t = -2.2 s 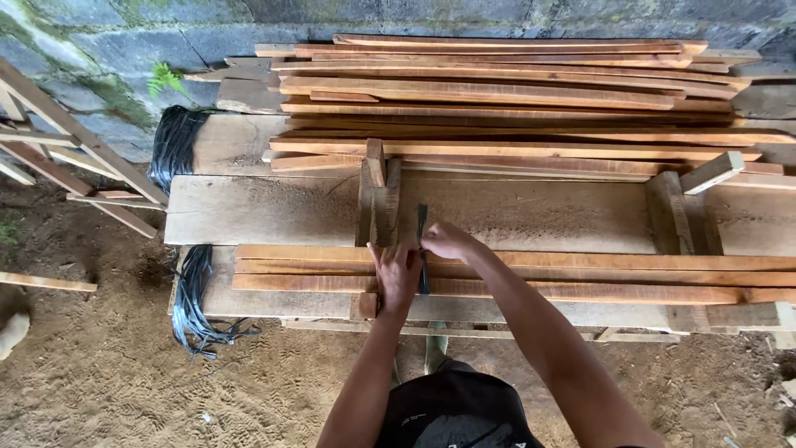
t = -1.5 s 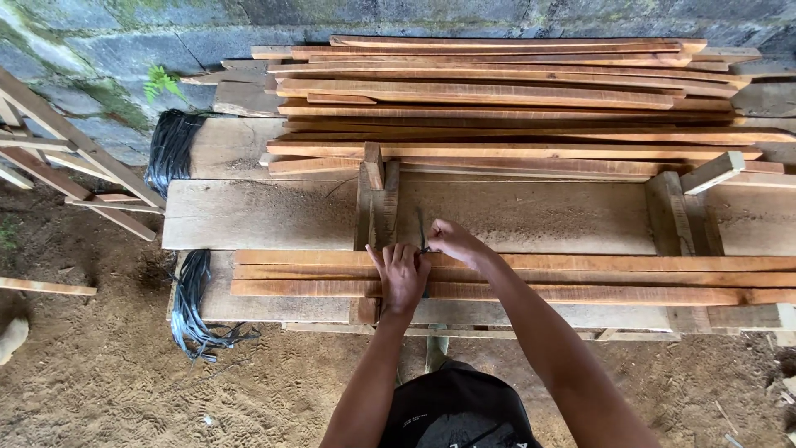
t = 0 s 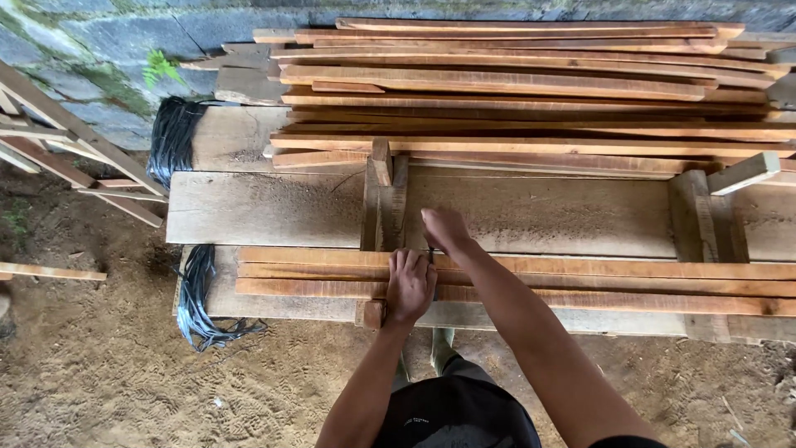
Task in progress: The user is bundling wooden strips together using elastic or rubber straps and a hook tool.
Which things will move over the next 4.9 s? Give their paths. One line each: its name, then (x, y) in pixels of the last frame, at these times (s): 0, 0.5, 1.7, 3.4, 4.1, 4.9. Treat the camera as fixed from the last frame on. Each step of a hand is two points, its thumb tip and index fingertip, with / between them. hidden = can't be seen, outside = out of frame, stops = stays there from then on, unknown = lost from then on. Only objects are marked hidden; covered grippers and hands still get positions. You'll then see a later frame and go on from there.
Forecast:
bundle of wooden strips: (544, 283) (541, 279) (542, 293) (523, 279) (528, 279) (541, 277)
black tying strap: (432, 254) (431, 250) (436, 271) stops
left hand: (430, 264)/(426, 271) (436, 263)/(427, 271) (363, 263)/(353, 251) (236, 274)/(245, 275) (234, 273)/(242, 268) (232, 287)/(233, 281)
right hand: (427, 223)/(431, 226) (436, 221)/(443, 220) (441, 251)/(464, 266) (353, 265)/(374, 249) (351, 268)/(373, 255) (331, 277)/(342, 267)

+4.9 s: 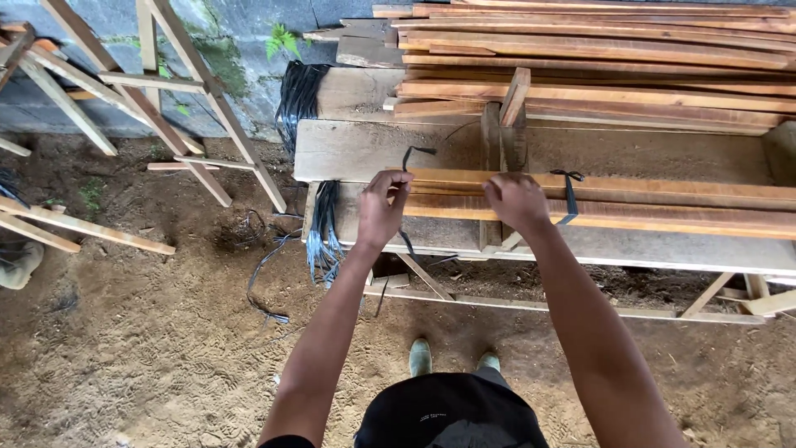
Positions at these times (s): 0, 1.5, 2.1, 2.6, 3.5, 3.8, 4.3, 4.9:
black tying strap: (400, 193) (654, 161) (685, 120) (736, 106) outside outside outside (766, 158)
left hand: (406, 185)/(411, 177) (599, 145)/(611, 146) (652, 100)/(667, 102) (733, 107)/(731, 103) outside outside (702, 140)/(701, 144) (631, 221)/(629, 225)
right hand: (486, 188)/(490, 184) outside outside (747, 120)/(745, 111) outside outside outside (763, 165)/(752, 165)

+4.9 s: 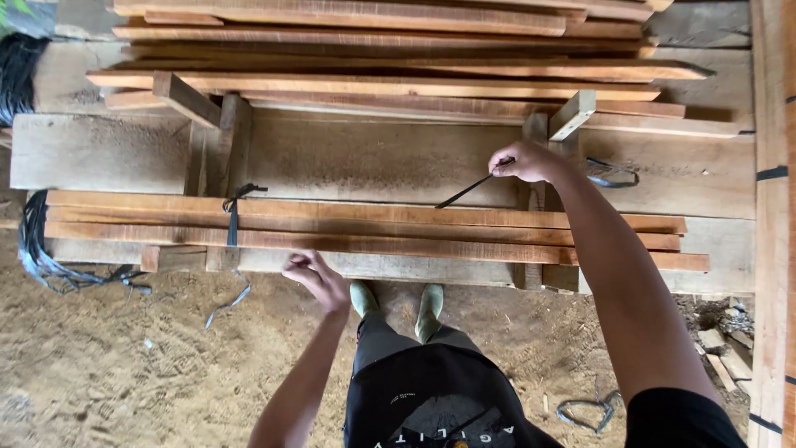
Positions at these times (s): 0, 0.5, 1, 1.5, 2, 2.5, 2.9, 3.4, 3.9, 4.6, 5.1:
black tying strap: (500, 167) (557, 170) (543, 180) (446, 287) (484, 255) (508, 261) (505, 207) (505, 205) (507, 211) (514, 210) (517, 213)
left hand: (311, 250)/(305, 256) (423, 271)/(433, 256) (447, 274)/(443, 277) (434, 314)/(434, 311) (445, 343)/(447, 334) (473, 354)/(483, 351) (483, 272)/(508, 264) (507, 202)/(512, 198) (509, 201)/(504, 197) (518, 206)/(515, 203) (517, 204)/(509, 228)
right hand: (492, 176)/(490, 172) (470, 213)/(466, 212) (477, 218)/(477, 213) (499, 228)/(505, 223) (490, 296)/(489, 271) (523, 247)/(508, 238) (548, 193)/(526, 174) (522, 188)/(522, 180) (521, 202)/(515, 195) (534, 193)/(532, 189) (528, 202)/(523, 201)

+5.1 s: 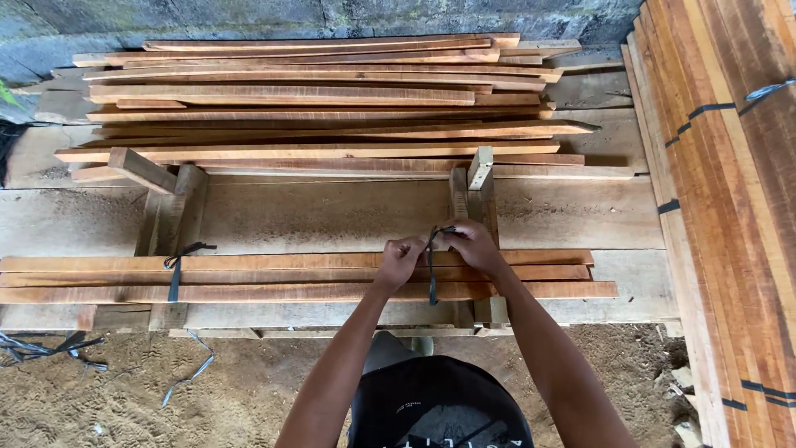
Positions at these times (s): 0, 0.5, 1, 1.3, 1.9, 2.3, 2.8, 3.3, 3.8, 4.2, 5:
black tying strap: (432, 244) (425, 244) (430, 238) (431, 239) (438, 243) (437, 243) (438, 245) (440, 250) (437, 250) (434, 252) (450, 268)
left hand: (427, 235)/(423, 258) (416, 227)/(426, 245) (411, 227)/(419, 233) (417, 228)/(421, 236) (429, 232)/(426, 242) (429, 238)/(427, 237) (433, 239)/(431, 244) (434, 254)/(435, 256) (432, 252)/(434, 259) (436, 250)/(445, 261) (451, 269)/(450, 273)
right hand: (442, 234)/(438, 234) (441, 238)/(434, 230) (450, 217)/(447, 213) (449, 217)/(445, 217) (444, 211)/(444, 212) (438, 231)/(438, 223) (441, 225)/(443, 229) (443, 223)/(445, 226) (441, 208)/(437, 216) (438, 199)/(441, 206) (420, 202)/(426, 217)

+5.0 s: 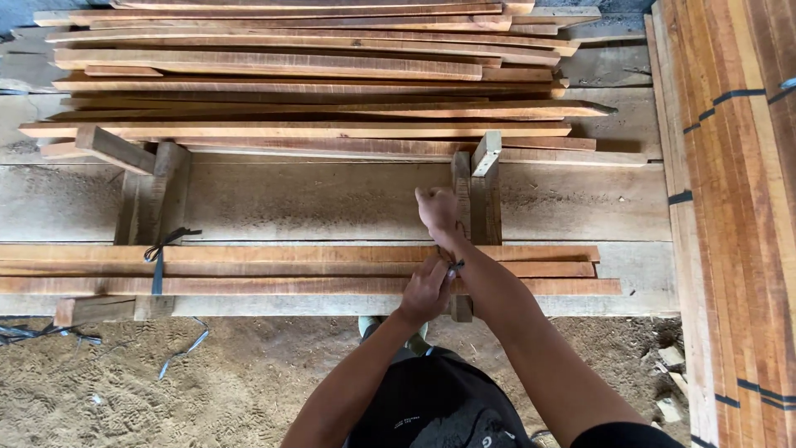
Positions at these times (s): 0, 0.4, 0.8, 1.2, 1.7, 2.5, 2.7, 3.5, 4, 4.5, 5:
black tying strap: (451, 265) (450, 268) (442, 256) (442, 257) (436, 251) (433, 253) (436, 254) (430, 256) stops
left hand: (453, 270)/(451, 273) (455, 261)/(448, 271) (444, 254)/(445, 263) (445, 258)/(453, 269) (431, 246)/(444, 257) (429, 249)/(438, 263) (432, 254)/(442, 268) (429, 247)/(440, 258) (426, 251)/(435, 267) (428, 258)/(441, 270) (426, 248)/(441, 258)
right hand: (421, 192)/(427, 209) (410, 202)/(417, 217) (414, 201)/(419, 215) (426, 188)/(432, 207) (412, 195)/(422, 210) (415, 194)/(423, 212) (418, 191)/(425, 210) (405, 206)/(414, 220) (414, 197)/(420, 216) (415, 195)/(421, 216) (403, 205)/(412, 220)

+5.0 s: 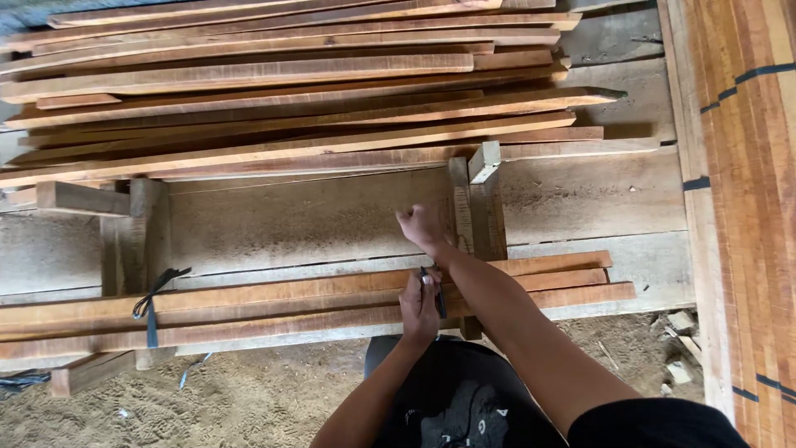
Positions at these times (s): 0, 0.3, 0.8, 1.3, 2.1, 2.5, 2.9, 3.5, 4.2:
left hand: (425, 273)/(442, 282) (427, 276)/(440, 289) (436, 285)/(447, 299) (416, 275)/(432, 285) (424, 273)/(433, 289) (428, 233)/(432, 251) (417, 226)/(427, 238) (433, 259)/(427, 274) (437, 254)/(437, 247)
right hand: (399, 214)/(410, 227) (403, 210)/(414, 225) (409, 208)/(418, 226) (398, 217)/(409, 229) (416, 202)/(422, 218) (464, 251)/(462, 253) (449, 293)/(441, 281) (447, 288)/(449, 282) (465, 254)/(473, 269)

